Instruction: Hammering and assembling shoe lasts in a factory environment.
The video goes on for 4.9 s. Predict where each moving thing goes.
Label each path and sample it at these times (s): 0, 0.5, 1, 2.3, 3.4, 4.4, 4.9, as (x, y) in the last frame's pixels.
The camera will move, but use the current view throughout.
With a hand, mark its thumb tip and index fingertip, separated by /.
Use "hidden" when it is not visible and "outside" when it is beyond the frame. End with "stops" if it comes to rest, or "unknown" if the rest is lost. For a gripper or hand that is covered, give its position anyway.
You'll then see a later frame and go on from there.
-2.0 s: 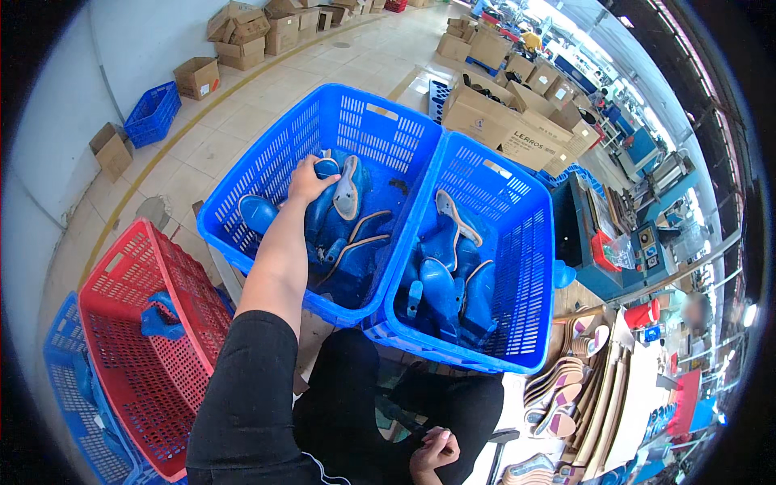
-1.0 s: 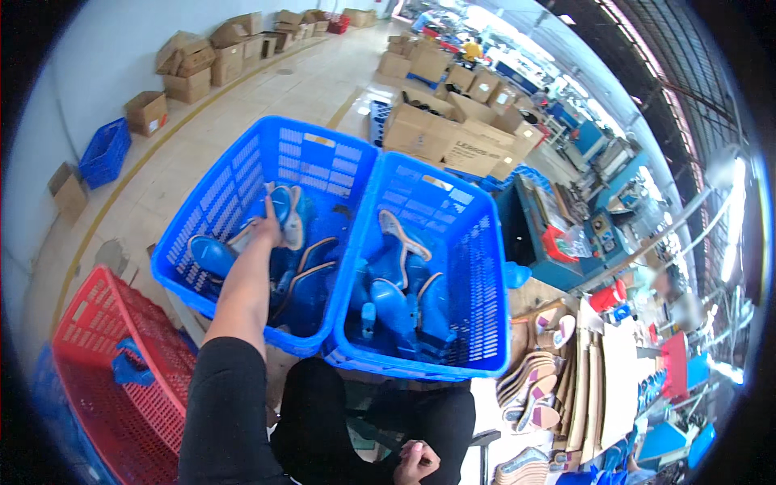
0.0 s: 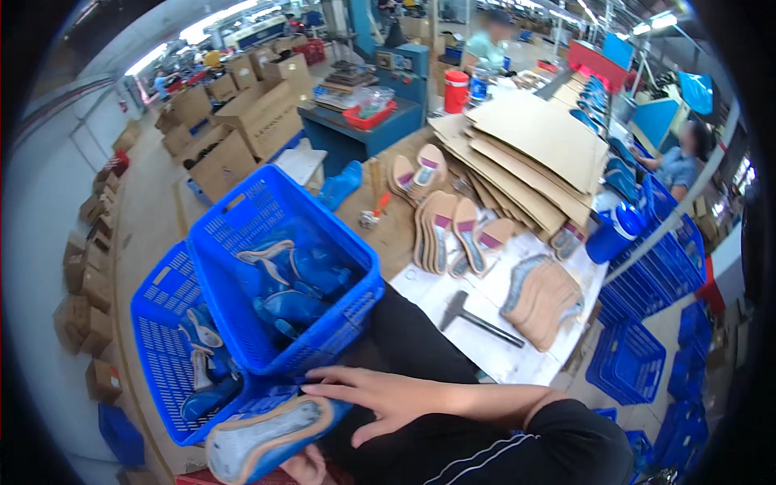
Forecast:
blue shoe last with tan-edged insole: (276, 436) (335, 424) (349, 409) (357, 419) stops
black hammer: (461, 313) (461, 313) (461, 313) (461, 313) (462, 310) (408, 377) (385, 347)
left hand: (303, 444)/(268, 425) (354, 429)/(327, 413) (371, 418)/(348, 398) (366, 449)/(325, 412) (375, 447)/(327, 420) stops
right hand: (354, 441)/(314, 380) (382, 426)/(361, 389) (401, 403)/(388, 364) (392, 409)/(371, 381) (474, 317)/(483, 310) (427, 387)/(434, 370) (405, 364)/(417, 349)

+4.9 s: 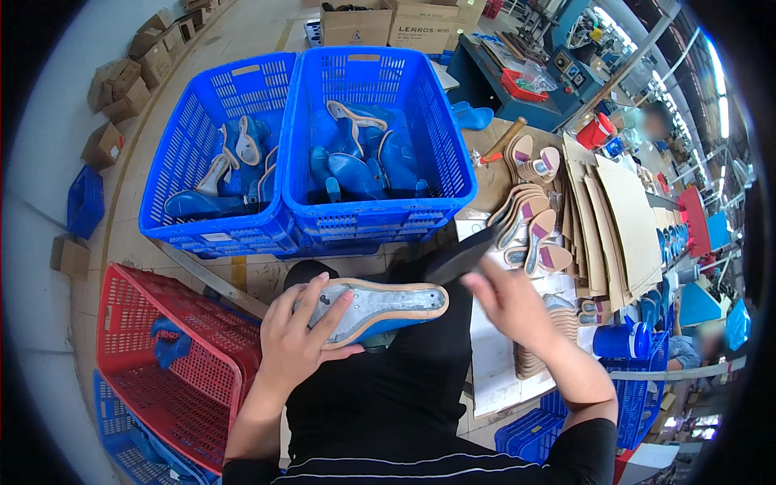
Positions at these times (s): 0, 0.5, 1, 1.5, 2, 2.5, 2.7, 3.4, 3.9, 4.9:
blue shoe last with tan-edged insole: (375, 310) (372, 310) (373, 308) (357, 316) (364, 308) (363, 295) (316, 310) (164, 215) (230, 185) (238, 195)
black hammer: (464, 257) (466, 245) (486, 262) (514, 265) (492, 275) stops
left hand: (362, 348)/(348, 294) (363, 347)/(353, 295) (363, 348)/(355, 294) (341, 355)/(315, 302) (311, 338)/(293, 312) (321, 318)/(320, 266) (290, 301)/(266, 252) (184, 294)/(178, 280) (194, 324)/(198, 326) (197, 355)/(200, 352)
right hand: (461, 288)/(476, 282) (457, 282)/(470, 276) (473, 290)/(488, 287) (503, 286)/(506, 286) (485, 291)/(500, 272) (407, 331)/(427, 283) (370, 322)/(374, 289) (188, 252)/(194, 182) (250, 199)/(256, 168) (218, 237)/(217, 208)

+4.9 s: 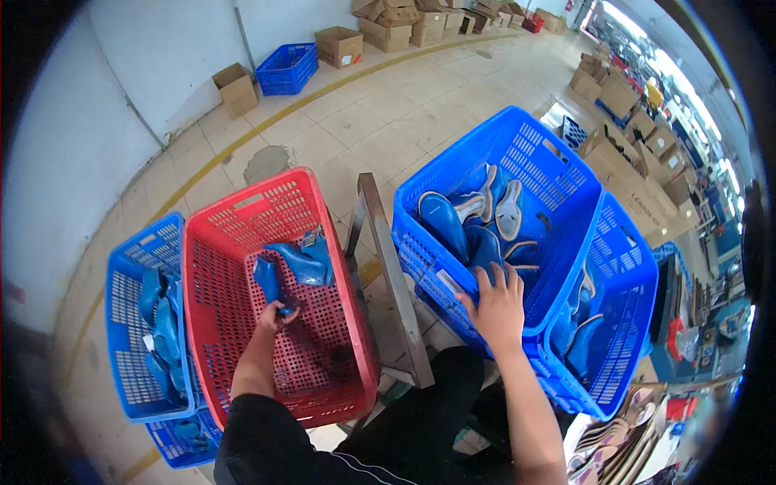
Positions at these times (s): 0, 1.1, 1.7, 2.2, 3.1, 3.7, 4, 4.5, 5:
blue shoe last with white strip: (270, 284) (506, 413) (539, 459) (534, 453) (521, 441) (527, 446) (527, 451) (521, 472) (533, 477)
tan and gray insole with purple patch: (594, 457) (594, 457) (594, 457) (594, 457) (594, 455) (610, 452) (561, 439) (527, 453) (542, 463)
left hand: (283, 300)/(285, 297) (459, 449)/(484, 409) (522, 447)/(541, 443) (502, 439)/(534, 441) (506, 433)/(510, 393) (505, 438)/(511, 398) (503, 448)/(512, 404) (498, 446)/(503, 418) (503, 477)/(545, 460)
right hand: (461, 292)/(483, 269) (611, 463)/(600, 408) outside/(557, 469) (522, 481)/(557, 460) (572, 460)/(588, 460) outside/(588, 481) (582, 477)/(575, 466) (531, 483)/(563, 462) (531, 482)/(559, 461)

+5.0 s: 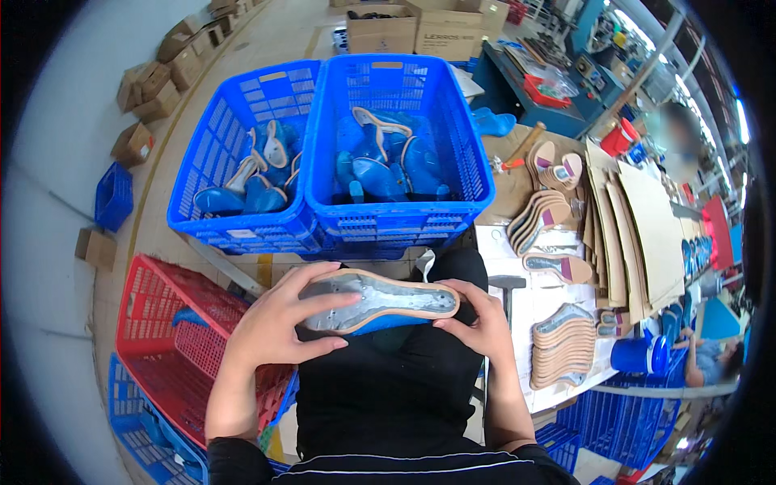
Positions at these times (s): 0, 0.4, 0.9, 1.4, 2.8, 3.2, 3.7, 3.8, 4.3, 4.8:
tan and gray insole with purple patch: (377, 301) (408, 290) (421, 268) (423, 268) (418, 264) (410, 274) (408, 273) (407, 273) (406, 281) (378, 303)
left hand: (339, 340)/(353, 296) (337, 350)/(357, 312) (332, 350)/(356, 314) (327, 354)/(354, 313) (326, 352)/(351, 316) (326, 354)/(349, 322) (331, 352)/(353, 320) (332, 353)/(353, 319) (329, 351)/(359, 314) (334, 346)/(360, 310)
right hand: (435, 325)/(444, 284) (430, 331)/(440, 287) (448, 322)/(440, 289) (448, 312)/(435, 295) (462, 307)/(438, 281) (438, 340)/(431, 295) (460, 316)/(433, 290) (470, 303)/(432, 291) (505, 287)/(501, 273) (458, 308)/(472, 272)

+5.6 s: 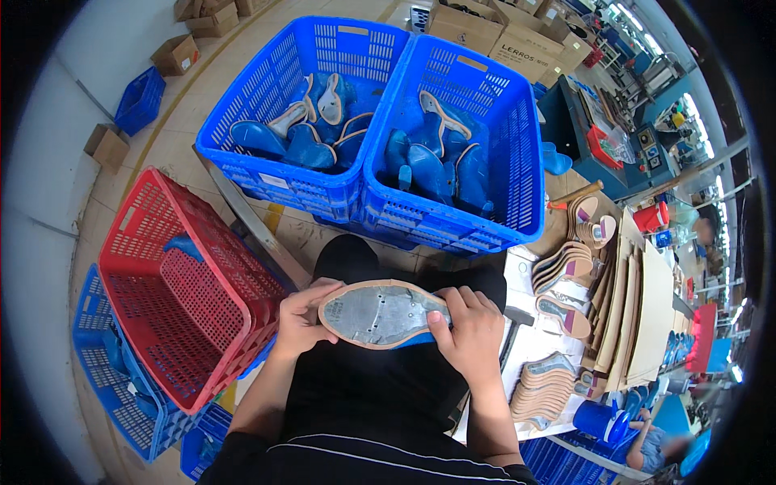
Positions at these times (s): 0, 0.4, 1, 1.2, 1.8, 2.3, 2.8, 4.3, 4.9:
black hammer: (518, 316) (518, 316) (518, 316) (518, 316) (541, 326) (583, 339) (594, 372) (518, 321) (518, 321)
blue shoe last with white strip: (412, 339) (412, 342) (418, 340) (424, 341) (430, 341) (441, 343) (448, 343) (411, 333) (385, 309)
tan and gray insole with purple patch: (390, 313) (386, 315) (409, 314) (408, 314) (412, 315) (421, 319) (428, 325) (399, 305) (348, 220)
left hand: (344, 346)/(343, 288) (317, 311)/(317, 284) (411, 364)/(454, 327) (405, 353)/(448, 330) (403, 350)/(444, 332) (404, 350)/(442, 333) (407, 346)/(442, 331) (346, 331)/(361, 288) (361, 245)/(372, 224)
right hand: (427, 310)/(444, 302) (427, 312)/(445, 303) (540, 317)/(516, 299) (530, 337)/(537, 337) (534, 345)/(524, 347) (551, 373)/(561, 360) (571, 397)/(568, 380) (437, 347)/(462, 309) (433, 391)/(403, 328)

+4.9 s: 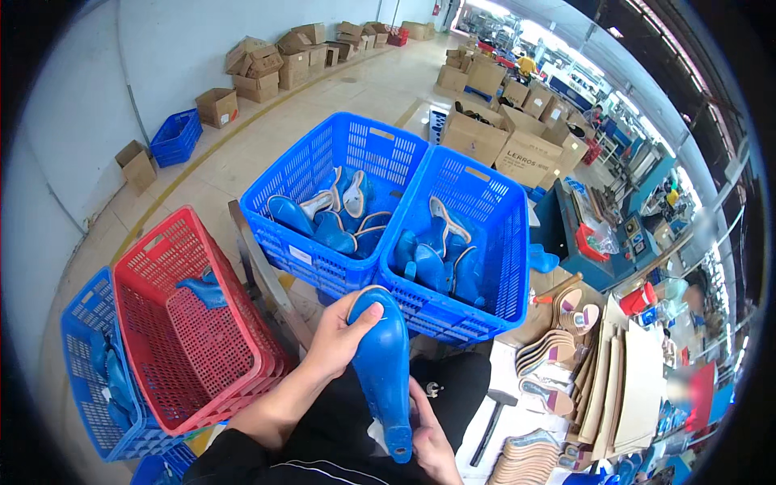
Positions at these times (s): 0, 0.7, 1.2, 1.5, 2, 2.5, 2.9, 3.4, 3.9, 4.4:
blue shoe last with white strip: (384, 370) (354, 229) (349, 203) stops
tan and gray insole with purple patch: (359, 298) (340, 225) (368, 183) stops
blue shoe last with white strip: (205, 292) (205, 292) (205, 292) (205, 292) (198, 268) (203, 314) (186, 331) (368, 353) (484, 387) (515, 379)
left hand: (379, 307)/(386, 295) (266, 300)/(273, 290) (229, 298)/(230, 298) (230, 310)/(209, 313) (250, 297)/(240, 292) (231, 335)/(234, 333) (191, 327)/(191, 325) (310, 369)/(322, 321) (419, 387)/(418, 356) (351, 320)/(369, 307)
right hand: (423, 423)/(400, 383) (358, 225)/(354, 227) (332, 265)/(347, 251) (326, 264)/(351, 262) (325, 261)/(346, 264) (321, 264)/(340, 265) (321, 269)/(336, 258) (449, 398)/(450, 387) (468, 427)/(462, 421) (445, 392)/(462, 367)

